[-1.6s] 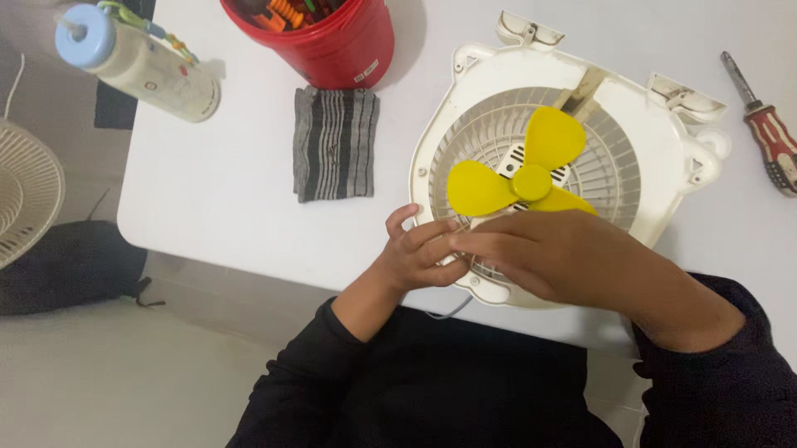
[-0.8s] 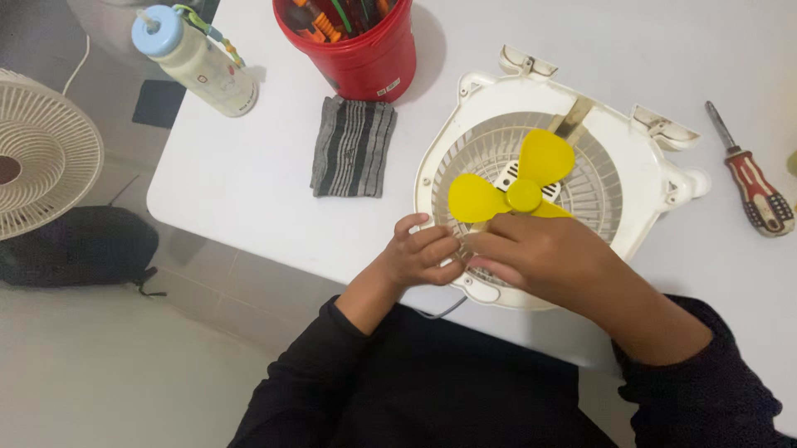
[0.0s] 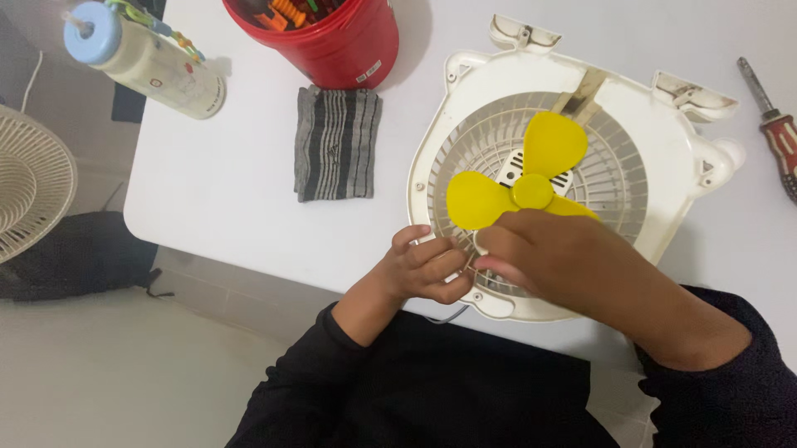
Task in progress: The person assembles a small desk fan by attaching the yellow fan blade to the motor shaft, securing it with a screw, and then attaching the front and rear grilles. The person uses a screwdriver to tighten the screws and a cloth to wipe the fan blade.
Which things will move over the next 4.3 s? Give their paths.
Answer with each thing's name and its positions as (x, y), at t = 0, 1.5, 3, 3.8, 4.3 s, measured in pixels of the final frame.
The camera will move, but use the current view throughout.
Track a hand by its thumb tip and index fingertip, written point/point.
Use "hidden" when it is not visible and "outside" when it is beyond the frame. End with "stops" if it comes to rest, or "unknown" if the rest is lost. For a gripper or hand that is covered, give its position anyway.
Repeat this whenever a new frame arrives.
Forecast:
left hand: (474, 260)/(465, 278) (477, 262)/(464, 275) (469, 257)/(463, 268) (468, 254)/(457, 262) (460, 258)/(453, 261)
right hand: (487, 278)/(492, 248) (504, 281)/(484, 246) (512, 285)/(485, 263) (521, 235)/(526, 235) (516, 255)/(527, 256)

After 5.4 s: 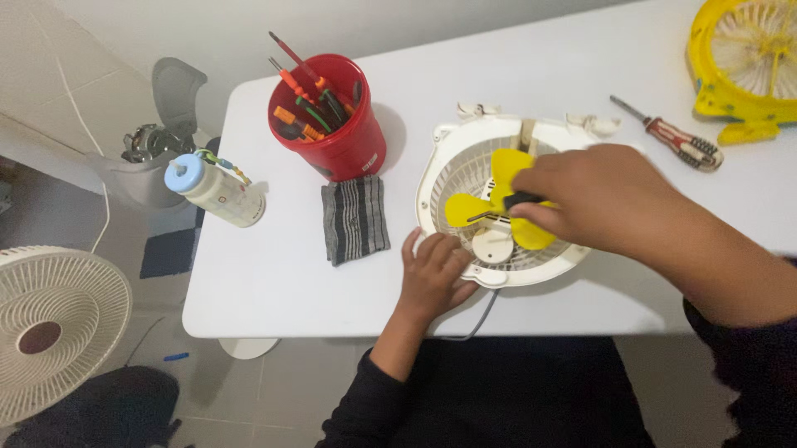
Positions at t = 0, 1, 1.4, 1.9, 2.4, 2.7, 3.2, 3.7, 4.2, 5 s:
white fan body with yellow blade: (511, 199) (510, 196) (515, 180) stops
black and yellow screwdriver: (511, 203) (573, 262) (549, 263) (533, 272) (527, 273) (532, 277) (572, 256) (548, 250) (548, 249) (559, 255)
left hand: (478, 281)/(466, 257) (435, 172)/(424, 145) (514, 264)/(509, 237) (489, 265)/(480, 253) (501, 273)/(490, 264) (495, 268)/(489, 268) (502, 258)/(498, 241) (503, 247)/(504, 253) (496, 245)/(495, 245) (484, 243)/(482, 246)
right hand: (523, 221)/(525, 198) (579, 265)/(572, 248) (556, 273)/(563, 248) (540, 285)/(543, 258) (533, 286)/(536, 254) (562, 279)/(557, 265) (591, 257)/(600, 251) (559, 251)/(568, 240) (551, 256)/(565, 234) (577, 258)/(585, 239)

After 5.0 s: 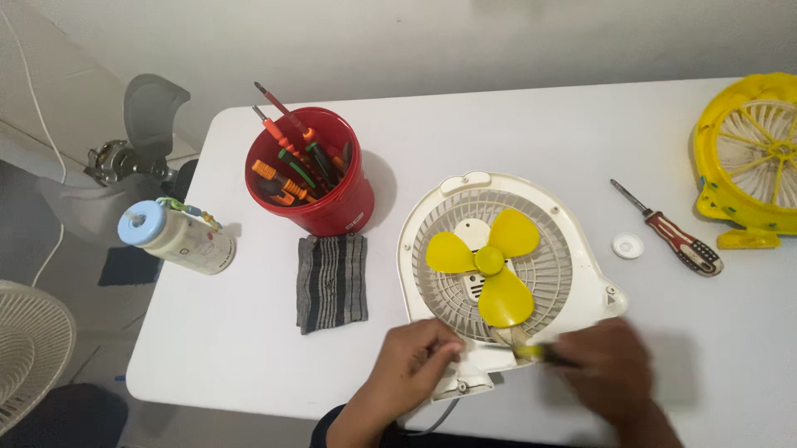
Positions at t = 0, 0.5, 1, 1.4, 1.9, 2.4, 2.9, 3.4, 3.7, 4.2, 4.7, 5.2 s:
black and yellow screwdriver: (538, 352) (666, 313) (661, 322) stops
yellow and blue cartoon front grille cover: (770, 159) (770, 159) outside outside outside (670, 171) (501, 258) (496, 268) (508, 276) (502, 265) (499, 267) (495, 267)
left hand: (456, 349)/(454, 349) (494, 408)/(480, 363) (479, 381)/(468, 353) (478, 384)/(463, 357) (473, 389)/(457, 362) (455, 383)/(411, 307) (432, 394)/(380, 309) (439, 388)/(413, 336) (431, 381)/(423, 348) (423, 368)/(415, 338) stops
right hand: (556, 360)/(567, 344) (664, 328)/(682, 314) (700, 214)/(747, 175) (716, 200)/(736, 176) (788, 160)/outside unknown

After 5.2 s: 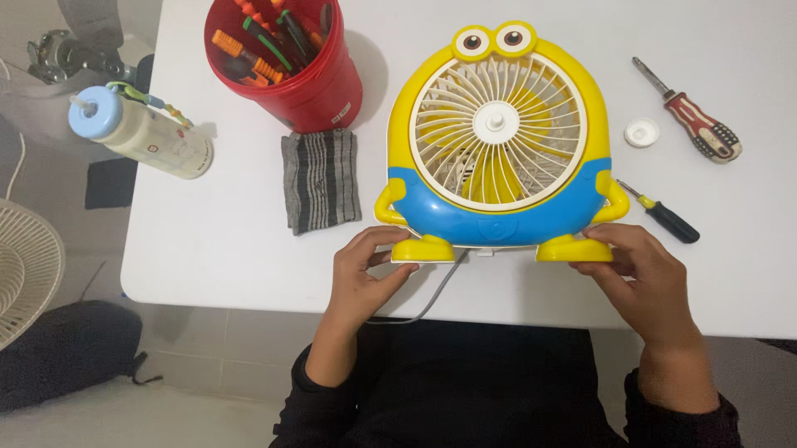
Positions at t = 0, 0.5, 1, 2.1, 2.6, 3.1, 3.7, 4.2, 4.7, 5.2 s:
left hand: (417, 264)/(408, 232) (416, 264)/(410, 234) (416, 265)/(413, 240) (415, 250)/(416, 238) (414, 247)/(417, 235) (403, 252)/(414, 234) (397, 250)/(404, 231) (408, 255)/(403, 231) (403, 251)/(401, 228) (416, 260)/(410, 233)
right hand: (580, 261)/(593, 229) (578, 264)/(590, 235) (568, 267)/(586, 231) (583, 250)/(579, 230) (587, 249)/(586, 229) (609, 248)/(588, 225) (610, 246)/(589, 227) (559, 260)/(576, 232) (556, 260)/(577, 230) (564, 255)/(578, 232)

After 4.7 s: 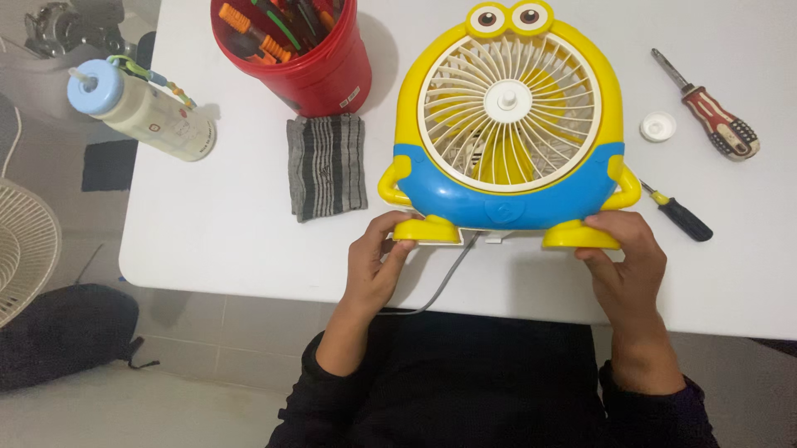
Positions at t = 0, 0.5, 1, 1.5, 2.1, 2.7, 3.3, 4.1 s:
small white round cap: (658, 126) (658, 126) (658, 126) (658, 126) (658, 126) (658, 126) (565, 73) (501, 94)
left hand: (410, 238)/(409, 214) (423, 248)/(418, 220) (419, 241)/(418, 221) (376, 184)/(392, 197) (415, 67)/(402, 64) (453, 21)/(422, 22) (473, 116)/(471, 79) (479, 122)/(499, 81)
right hand: (569, 251)/(591, 220) (577, 246)/(592, 223) (600, 235)/(605, 217) (670, 182)/(641, 194) (612, 56)/(606, 57) (627, 48)/(628, 38) (558, 98)/(574, 59) (506, 122)/(498, 77)

